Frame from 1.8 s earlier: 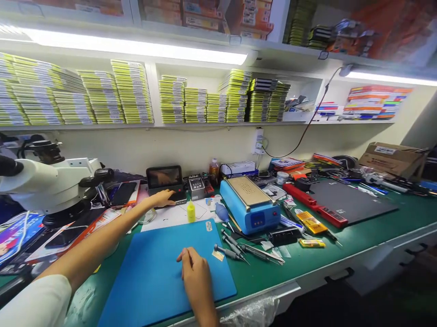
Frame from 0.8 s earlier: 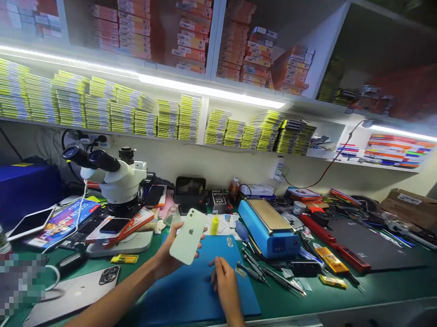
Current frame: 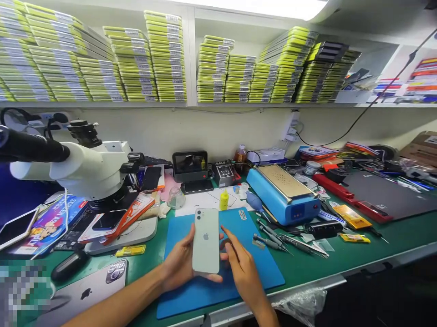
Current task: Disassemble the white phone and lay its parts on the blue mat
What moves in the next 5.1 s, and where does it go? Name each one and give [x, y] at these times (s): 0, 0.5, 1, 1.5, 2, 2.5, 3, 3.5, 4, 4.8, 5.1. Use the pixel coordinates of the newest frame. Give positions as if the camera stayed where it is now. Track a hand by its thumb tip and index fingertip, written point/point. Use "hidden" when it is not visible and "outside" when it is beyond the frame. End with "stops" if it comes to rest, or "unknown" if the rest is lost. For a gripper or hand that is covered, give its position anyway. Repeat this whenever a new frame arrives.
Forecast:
left hand: [196, 223]/[222, 233] [198, 225]/[215, 228] [199, 225]/[213, 224] [206, 245]/[214, 226] [210, 263]/[216, 227] [208, 255]/[215, 228] [196, 221]/[216, 233] [204, 238]/[215, 236] [208, 247]/[217, 232] [208, 237]/[217, 233] [207, 237]/[216, 234]
right hand: [228, 242]/[220, 227] [222, 246]/[219, 225] [219, 248]/[217, 225] [218, 248]/[216, 225] [223, 250]/[221, 226] [221, 252]/[221, 228] [216, 265]/[219, 231] [213, 258]/[214, 241] [217, 248]/[214, 249] [220, 241]/[219, 228] [217, 234]/[215, 231]

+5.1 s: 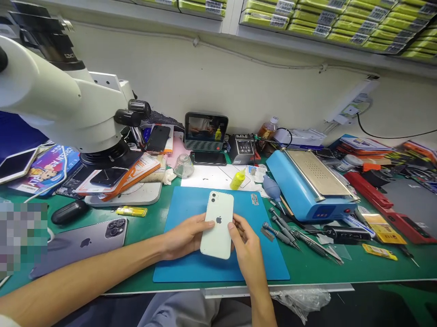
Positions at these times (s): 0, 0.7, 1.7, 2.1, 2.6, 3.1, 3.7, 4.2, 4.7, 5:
white iPhone with black screen: [218, 224] [220, 225] [219, 227] [221, 227] [221, 228] [215, 232] [187, 219] [200, 223] [198, 191] [206, 173]
left hand: [218, 222]/[227, 218] [219, 228]/[229, 222] [218, 243]/[228, 224] [215, 261]/[229, 226] [212, 248]/[229, 226] [216, 215]/[226, 226] [203, 210]/[209, 218] [207, 204]/[220, 214] [213, 190]/[213, 187] [222, 171]/[219, 166]
right hand: [230, 220]/[225, 213] [231, 222]/[226, 226] [231, 223]/[225, 221] [233, 224]/[226, 220] [233, 224]/[226, 220] [244, 223]/[226, 225] [245, 219]/[227, 222] [244, 220]/[228, 223] [248, 228]/[225, 226] [251, 232]/[225, 227]

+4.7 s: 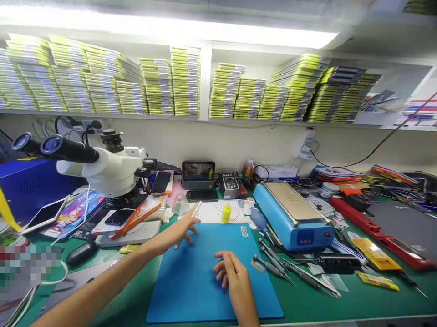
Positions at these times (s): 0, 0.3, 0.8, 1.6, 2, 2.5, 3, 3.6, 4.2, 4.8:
white iPhone with black screen: [188, 223] [195, 207] [208, 228] [226, 257] [224, 261] [222, 260] [223, 260] [191, 254] [188, 258] [191, 260]
small yellow bottle: [226, 213] [226, 213] [226, 213] [226, 213] [226, 213] [226, 213] [226, 213] [226, 213] [244, 205] [249, 207]
left hand: [200, 221]/[202, 220] [207, 204]/[206, 201] [218, 220]/[217, 218] [225, 236]/[230, 219] [221, 238]/[224, 231] [218, 237]/[224, 228] [218, 235]/[224, 219] [197, 239]/[201, 241] [195, 272]/[199, 236] [192, 276]/[200, 242]
right hand: [225, 249]/[213, 256] [227, 252]/[213, 257] [219, 258]/[217, 241] [217, 269]/[221, 235] [214, 270]/[220, 235] [213, 271]/[219, 235] [213, 271]/[221, 235] [222, 235]/[225, 225] [238, 209]/[244, 203] [247, 206]/[255, 200]

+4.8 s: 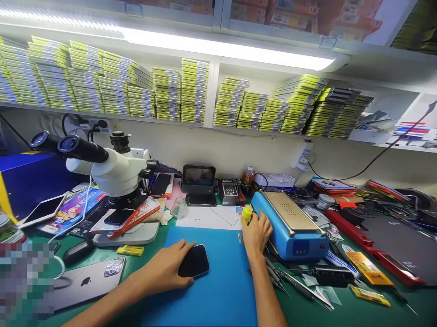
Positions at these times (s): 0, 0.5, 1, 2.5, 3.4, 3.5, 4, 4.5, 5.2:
white iPhone with black screen: [187, 264] [189, 262] [200, 260] [196, 260] [212, 270] [213, 270] [212, 267] [212, 269] [201, 277]
left hand: [188, 281]/[196, 247] [190, 282]/[199, 244] [189, 269]/[200, 243] [192, 279]/[200, 241] [213, 202]/[213, 195] unknown
right hand: [244, 213]/[252, 207] [203, 202]/[207, 196] [189, 199]/[195, 194] unknown

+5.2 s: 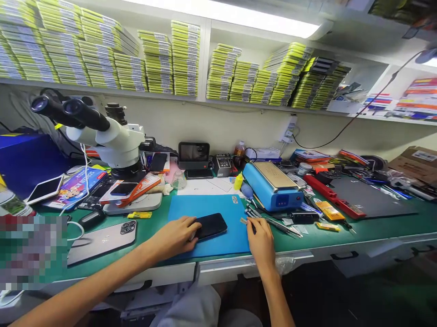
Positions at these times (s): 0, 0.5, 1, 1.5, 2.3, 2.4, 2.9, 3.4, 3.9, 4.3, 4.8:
gray precision screwdriver: hidden hidden hidden hidden hidden hidden hidden hidden [245, 219] [239, 211] [229, 207]
left hand: [199, 241]/[202, 229] [195, 223]/[195, 215] [189, 216]/[190, 198] [189, 216]/[193, 200] [188, 216]/[193, 200] [188, 216]/[192, 200] [188, 216]/[193, 201] [187, 214]/[191, 199] [185, 217]/[192, 223] [185, 216]/[193, 219] [188, 217]/[192, 217]
right hand: [244, 222]/[248, 216] [244, 221]/[247, 216] [247, 219]/[246, 220] [246, 219]/[245, 219] [245, 218]/[244, 219] [245, 218]/[245, 219] [238, 222]/[237, 216] [226, 234]/[222, 225] [244, 214]/[245, 219] [234, 212]/[234, 210] [225, 206]/[232, 194]

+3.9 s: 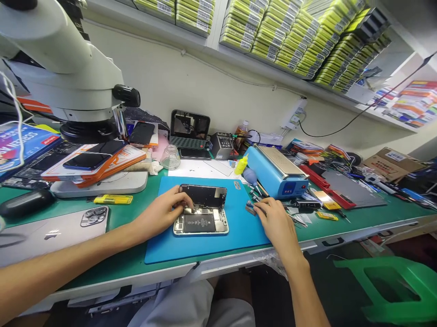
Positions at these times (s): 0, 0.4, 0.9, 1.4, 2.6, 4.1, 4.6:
gray precision screwdriver: [255, 207] [253, 197] [241, 192] [224, 192] [253, 203] hidden hidden
left hand: [182, 203]/[191, 210] [182, 202]/[192, 206] [186, 203]/[190, 203] [186, 204]/[190, 204] [186, 204]/[191, 203] stops
right hand: [255, 201]/[253, 207] [248, 199]/[244, 196] [236, 191]/[246, 177] [220, 196]/[227, 179] [249, 202]/[249, 202] [220, 192]/[228, 178] [218, 193]/[225, 178]

